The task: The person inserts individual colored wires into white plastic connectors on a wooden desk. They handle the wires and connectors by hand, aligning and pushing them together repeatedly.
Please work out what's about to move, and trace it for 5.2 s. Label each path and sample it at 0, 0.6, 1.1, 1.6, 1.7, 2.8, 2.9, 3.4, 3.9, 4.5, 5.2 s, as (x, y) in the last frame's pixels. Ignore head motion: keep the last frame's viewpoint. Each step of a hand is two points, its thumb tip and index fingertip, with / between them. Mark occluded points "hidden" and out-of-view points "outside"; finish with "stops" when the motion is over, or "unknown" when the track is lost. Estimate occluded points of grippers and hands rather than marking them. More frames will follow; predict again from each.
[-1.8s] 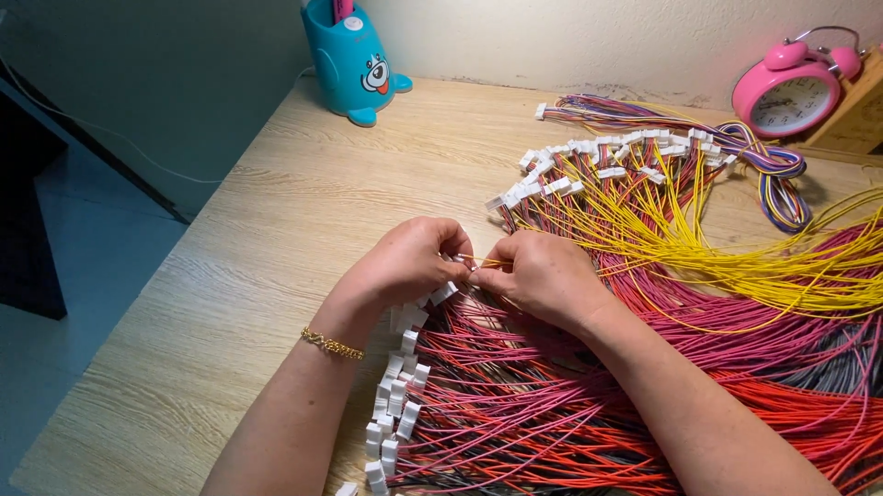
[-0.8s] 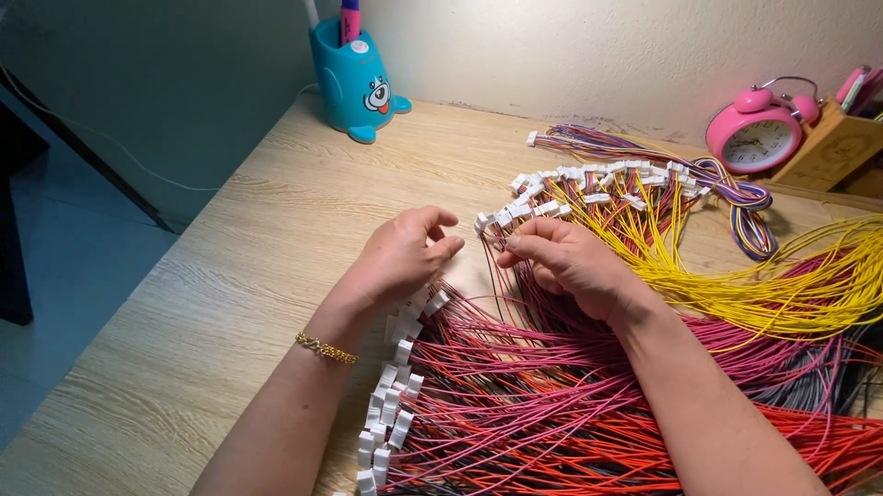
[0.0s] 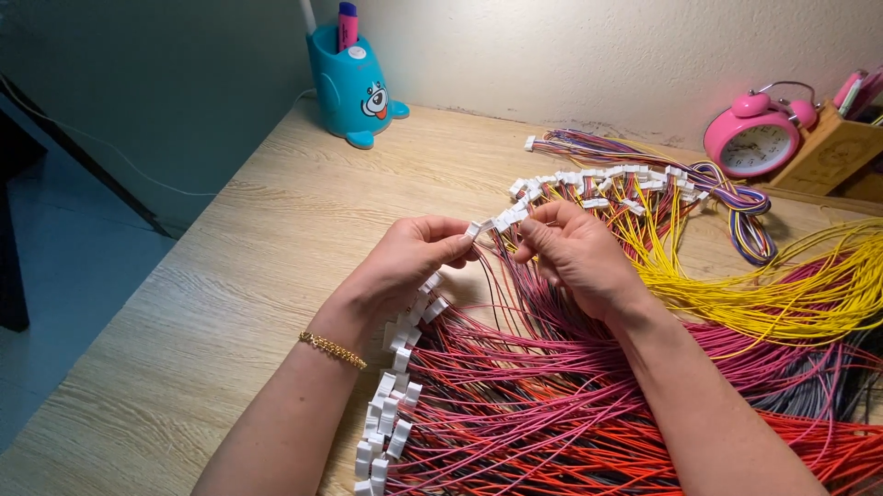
white plastic connector with wires: (473, 230) (483, 232) (486, 233) (485, 231) (485, 231) (492, 233) (490, 234) (493, 235) (491, 233) (484, 239) (491, 242)
white plastic connector with wires: hidden hidden hidden hidden hidden hidden hidden hidden hidden (448, 289) (461, 276)
yellow wire: hidden (492, 242) (495, 239) (494, 242) (494, 242) (518, 243) (517, 245) (515, 248) (509, 240) hidden hidden
yellow wire: hidden hidden hidden hidden hidden hidden hidden hidden hidden (474, 300) (498, 270)
left hand: (476, 239)/(481, 230) (475, 241)/(490, 228) (485, 236)/(494, 229) (479, 239)/(491, 211) (478, 239)/(490, 211) (490, 244)/(497, 218) (487, 244)/(494, 216) (489, 247)/(496, 221) (491, 247)/(496, 219) (479, 249)/(482, 221) (458, 257)/(465, 250)
right hand: (522, 219)/(527, 223) (495, 244)/(504, 246) (501, 240)/(504, 239) (501, 249)/(502, 252) (500, 249)/(502, 253) (506, 246)/(506, 247) (501, 250)/(504, 250) (498, 250)/(501, 249) (499, 245)/(498, 247) (481, 316)/(481, 304) (502, 279)/(518, 287)

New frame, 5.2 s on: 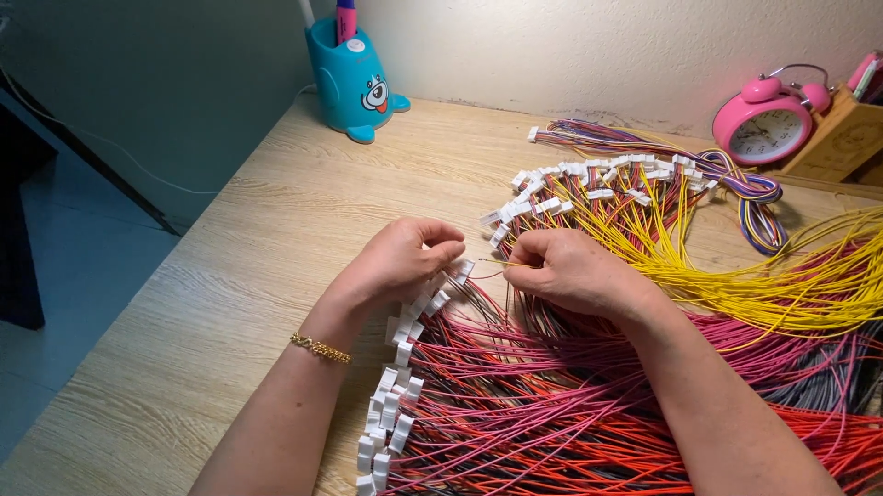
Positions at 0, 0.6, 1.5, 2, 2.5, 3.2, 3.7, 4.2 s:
white plastic connector with wires: (462, 270) (477, 255) stops
yellow wire: (499, 263) (496, 250) (494, 245) (494, 254) (491, 256) (489, 255) (492, 250) (494, 246)
left hand: (459, 251)/(466, 244) (476, 260)/(481, 259) (480, 247)/(485, 246) (476, 247)/(481, 246) (477, 247)/(484, 246) (481, 249)/(483, 245) stops
right hand: (504, 272)/(520, 280) (505, 241)/(503, 250) (500, 246)/(499, 258) (508, 259)/(508, 271) (503, 261)/(510, 277) (501, 260)/(500, 265) (492, 261)/(498, 271) (493, 256)/(501, 267)

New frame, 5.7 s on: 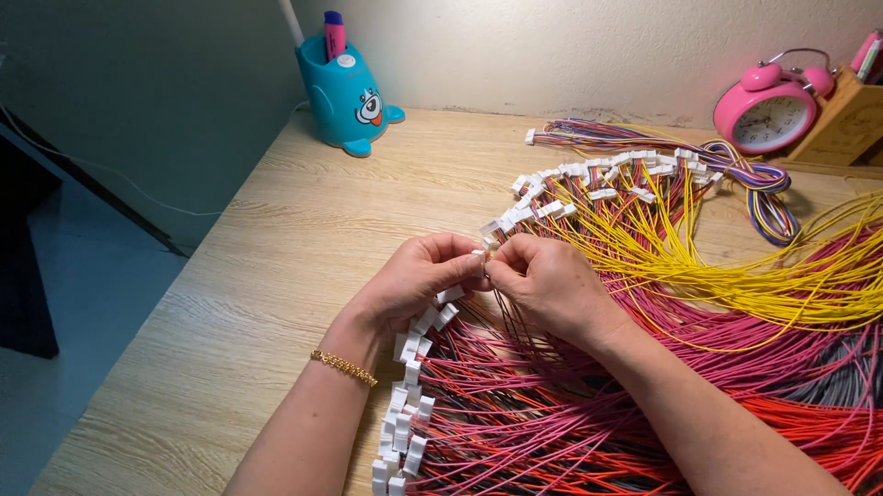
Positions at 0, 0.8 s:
white plastic connector with wires: (480, 260) (497, 248)
right hand: (490, 267)/(496, 274) (501, 294)/(514, 290)

